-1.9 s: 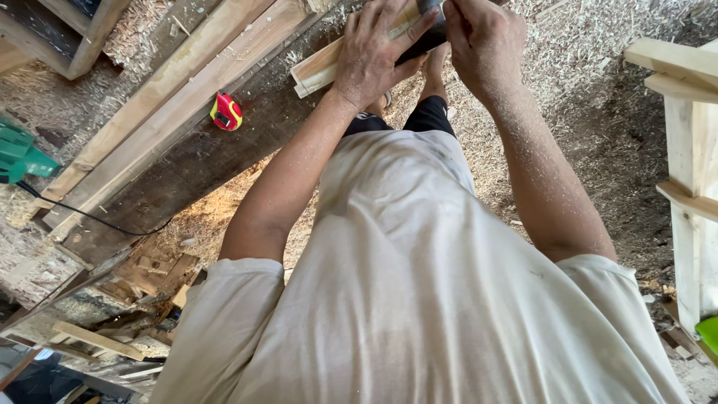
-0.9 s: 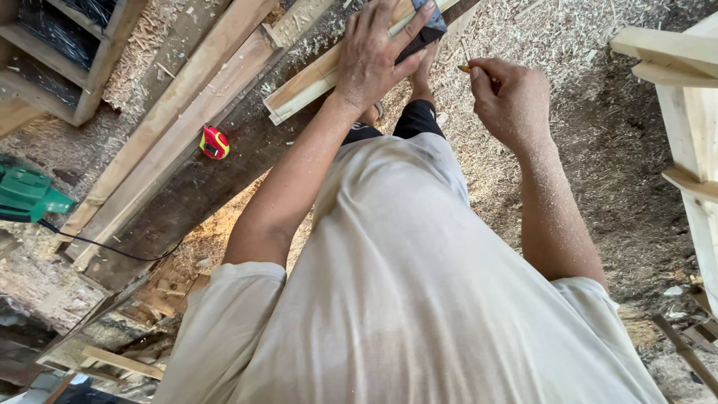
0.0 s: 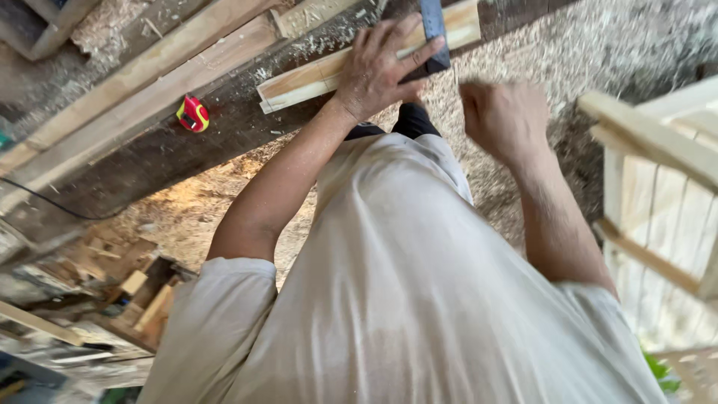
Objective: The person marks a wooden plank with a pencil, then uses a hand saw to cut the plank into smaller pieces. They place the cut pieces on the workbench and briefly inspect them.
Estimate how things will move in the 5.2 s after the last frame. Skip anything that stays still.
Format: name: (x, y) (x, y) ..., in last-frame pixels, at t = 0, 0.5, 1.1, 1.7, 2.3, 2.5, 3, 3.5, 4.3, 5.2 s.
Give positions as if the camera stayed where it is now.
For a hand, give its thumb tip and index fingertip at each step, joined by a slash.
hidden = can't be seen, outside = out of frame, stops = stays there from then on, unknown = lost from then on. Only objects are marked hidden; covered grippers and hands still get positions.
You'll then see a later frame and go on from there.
pale wooden plank with pencil marks: (368, 58) (351, 47) (351, 47) (356, 52) outside outside (344, 32) outside outside (405, 6)
dark metal try square: (434, 36) (383, 1) (146, 109) stops
left hand: (427, 89)/(442, 46) (387, 81)/(374, 57) (204, 125)/(180, 125) (329, 81)/(305, 22) outside outside (335, 96)/(301, 28) (370, 16)/outside outside (394, 21)/(389, 8)
right hand: (466, 83)/(465, 86) (498, 40)/(489, 22) (658, 291)/(557, 313) outside (377, 57)/(405, 33) (357, 52)/outside (387, 61)/(378, 8) outside outside outside

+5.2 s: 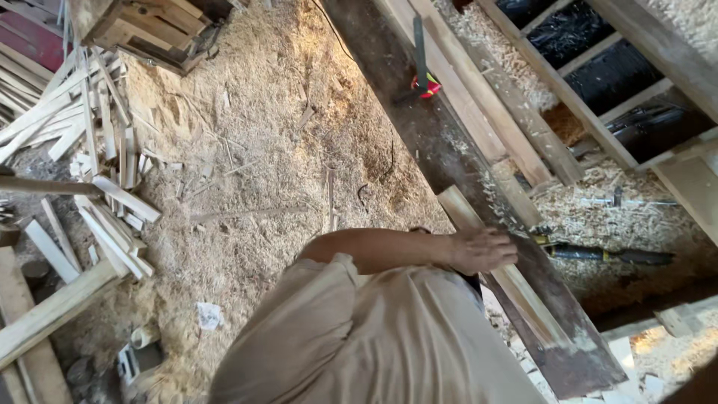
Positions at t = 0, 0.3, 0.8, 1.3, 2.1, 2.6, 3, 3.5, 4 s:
pale wooden plank with pencil marks: (504, 269) (496, 268) (522, 307) (549, 313) (559, 293) (558, 301) (557, 310) (556, 313) (552, 304)
left hand: (498, 266)/(504, 260) (507, 272)/(522, 261) (509, 311)/(537, 304) (532, 322)/(565, 309) (559, 325)/(596, 312) (634, 387)/(621, 366) (572, 344)/(616, 317) (607, 386)/(636, 357) (625, 389)/(622, 367)
right hand: (671, 255)/(707, 255) outside outside outside outside outside outside outside outside

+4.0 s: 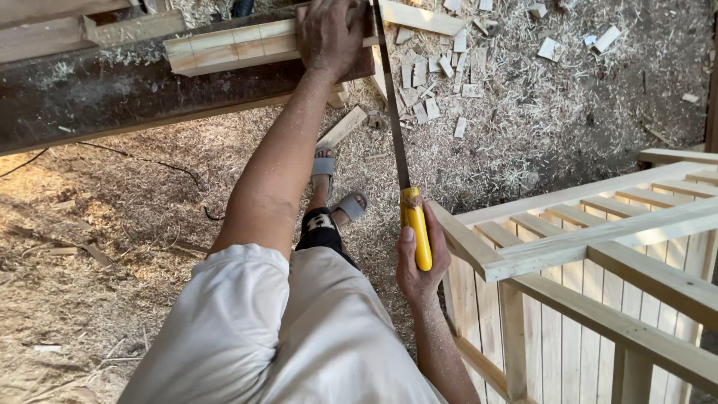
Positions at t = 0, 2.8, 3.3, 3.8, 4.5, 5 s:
pale wooden plank with pencil marks: (271, 43) (270, 42) (269, 46) (272, 43) (266, 23) (262, 9)
hand saw with yellow handle: (399, 146) (390, 92) (399, 169) (393, 91) outside outside
left hand: (365, 3)/outside (370, 48)/outside (357, 56)/(347, 16) (365, 57)/(348, 6) unknown
right hand: (411, 227)/(428, 201) (394, 145)/(406, 121) (407, 237)/(416, 214) (396, 151)/(406, 129) (390, 48)/(396, 32) (381, 62)/(391, 51)

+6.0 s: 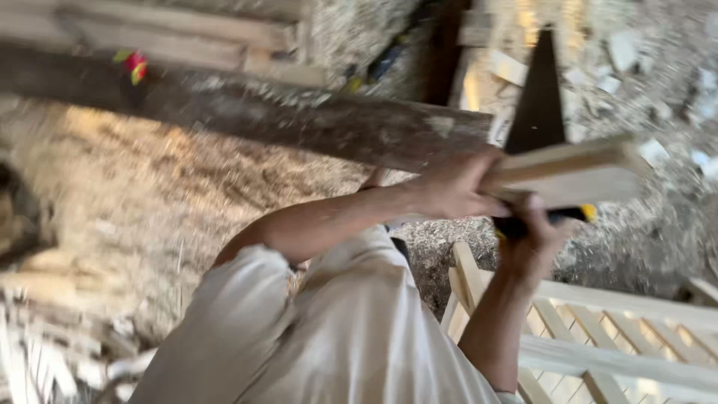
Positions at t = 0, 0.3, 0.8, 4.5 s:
pale wooden plank with pencil marks: (561, 174) (545, 217) (568, 227) hidden
hand saw with yellow handle: (538, 118) (592, 167) (624, 172) (501, 188)
short flat wood scrap: (286, 73) (286, 73) (323, 51) hidden
left hand: (501, 217)/(499, 171) (369, 90)/(364, 74) (402, 58)/(391, 55) unknown
right hand: (531, 202)/(541, 179) (583, 233)/(593, 209) (607, 249)/(624, 227) (496, 255)/(499, 228)

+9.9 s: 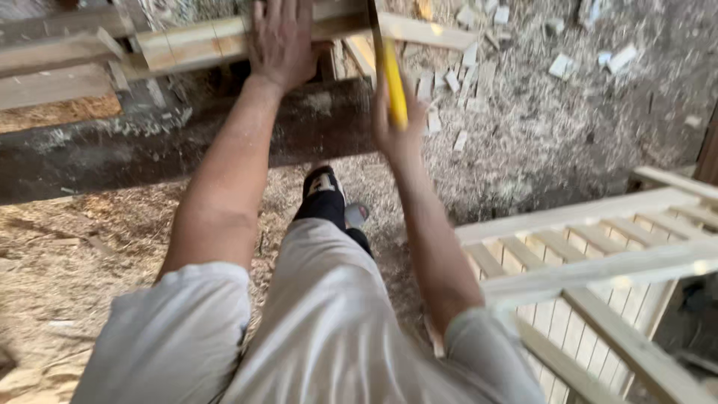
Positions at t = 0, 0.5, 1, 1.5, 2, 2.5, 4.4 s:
hand saw with yellow handle: (387, 56) (383, 67) (389, 129) (395, 170) (404, 234) (401, 229) (369, 10)
left hand: (321, 35)/outside (310, 19)/outside unknown
right hand: (381, 100)/(382, 83) (395, 130)/(398, 121) (394, 191)/(399, 168) (401, 236)/(410, 206) (399, 245)/(410, 219) (398, 251)/(407, 222) (381, 74)/(374, 76)

